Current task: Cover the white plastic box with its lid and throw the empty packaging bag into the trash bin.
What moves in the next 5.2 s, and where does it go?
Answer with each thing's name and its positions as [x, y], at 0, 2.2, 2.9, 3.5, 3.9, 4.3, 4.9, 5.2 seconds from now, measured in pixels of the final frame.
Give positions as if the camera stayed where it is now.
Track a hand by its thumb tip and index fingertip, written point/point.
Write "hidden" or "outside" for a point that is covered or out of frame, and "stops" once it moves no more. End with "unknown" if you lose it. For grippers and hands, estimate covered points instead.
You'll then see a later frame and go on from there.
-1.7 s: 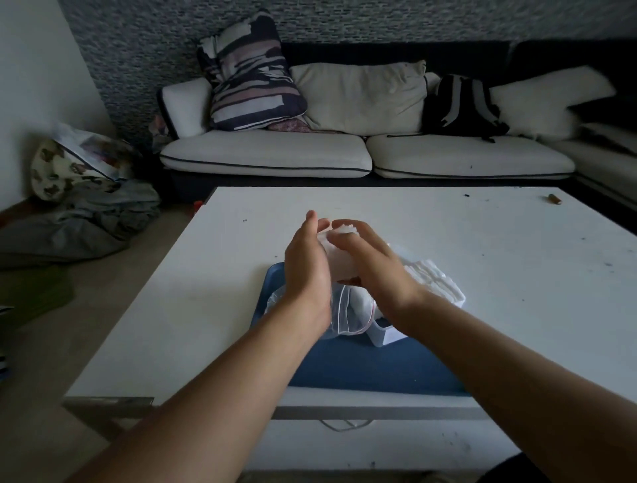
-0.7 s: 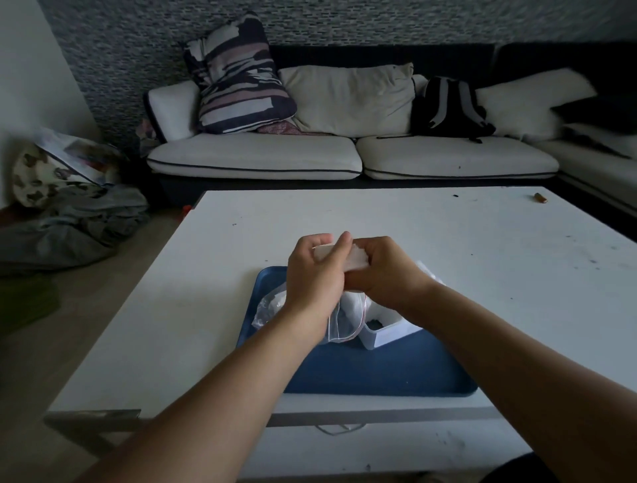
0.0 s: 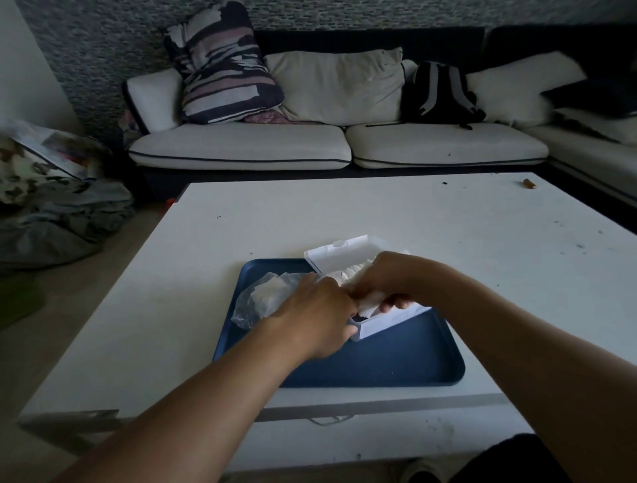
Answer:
clear plastic packaging bag: [274, 297] [278, 302] [279, 297] [293, 313] [302, 350] [303, 350] [302, 347] [308, 347]
stack of white cotton pads: [270, 295] [276, 300] [280, 301] [326, 244] [314, 258] [306, 247] [304, 245] [301, 243]
left hand: [357, 319]/[356, 318] [263, 285]/[270, 299] [253, 280]/[260, 287] [260, 268]/[241, 285] [301, 221]/[337, 242] [299, 227]/[330, 232] [304, 211]/[342, 232] [295, 214]/[332, 229]
right hand: [360, 307]/[360, 314] [294, 300]/[275, 284] [296, 302]/[299, 302] [331, 240]/[324, 241] [316, 250]/[308, 235] [291, 277]/[307, 198] [302, 276]/[311, 199] [303, 268]/[313, 197]

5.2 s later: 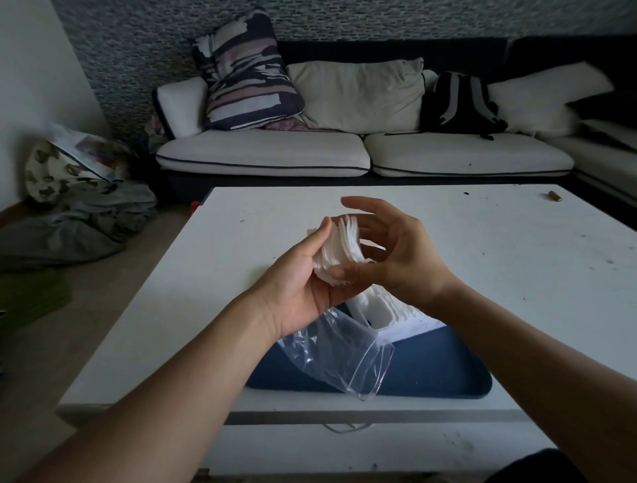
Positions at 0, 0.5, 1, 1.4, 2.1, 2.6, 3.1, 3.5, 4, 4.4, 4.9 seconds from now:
clear plastic packaging bag: [340, 352] [341, 353] [341, 351] [340, 351] [344, 353] [342, 353] [343, 351] [351, 350] [349, 351] [350, 353] [354, 359]
stack of white cotton pads: [337, 250] [339, 254] [336, 255] [343, 246] [334, 248] [349, 254] [343, 253] [339, 258] [333, 267] [344, 267] [375, 308]
left hand: [330, 221]/[365, 237] [330, 225]/[367, 240] [327, 223]/[361, 238] [328, 222]/[359, 238] [327, 222]/[364, 231] [335, 223]/[369, 243] [366, 245]/[376, 247] [372, 279]/[373, 269] [318, 217]/[350, 241] [319, 213]/[350, 238] [352, 299]/[347, 315]
right hand: [336, 275]/[347, 205] [337, 268]/[339, 208] [354, 253]/[334, 210] [369, 233]/[355, 192] [333, 261]/[328, 203] [332, 285]/[332, 230] [329, 290]/[332, 216] [320, 316]/[319, 217] [343, 271]/[324, 249] [327, 277]/[325, 255] [379, 312]/[374, 317]

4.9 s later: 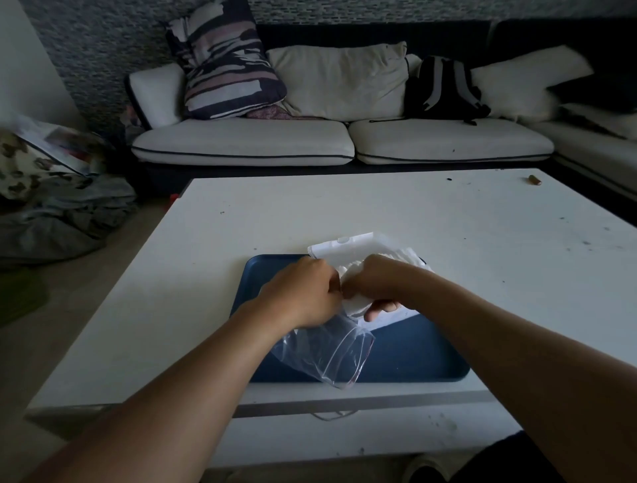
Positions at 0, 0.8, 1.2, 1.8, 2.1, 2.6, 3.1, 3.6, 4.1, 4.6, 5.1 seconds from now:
white plastic box with hinged lid: [378, 284] [378, 284] [378, 284] [371, 290] [359, 292] [367, 288] [365, 290] [360, 293] [352, 289] [361, 290] [361, 290]
clear plastic packaging bag: [324, 349] [296, 331] [296, 331] [296, 331] [296, 331] [296, 331] [296, 331] [296, 331] [279, 353] [353, 211] outside
left hand: [330, 288]/[325, 304] [340, 303]/[351, 301] [333, 307]/[343, 296] [360, 272]/[339, 238] [354, 272]/[337, 249] [321, 232]/[299, 239] [295, 226]/[322, 243] [356, 284]/[347, 259] [298, 309]/[275, 273] [326, 229]/[326, 227] [565, 351]/[558, 341]
right hand: [358, 300]/[354, 306] [357, 311]/[368, 314] [352, 308]/[367, 314] [375, 264]/[384, 241] [361, 272]/[371, 248] [424, 234]/[416, 253] [429, 226]/[401, 254] [361, 278]/[354, 255] [336, 268]/[329, 247] [375, 162]/[331, 186] outside

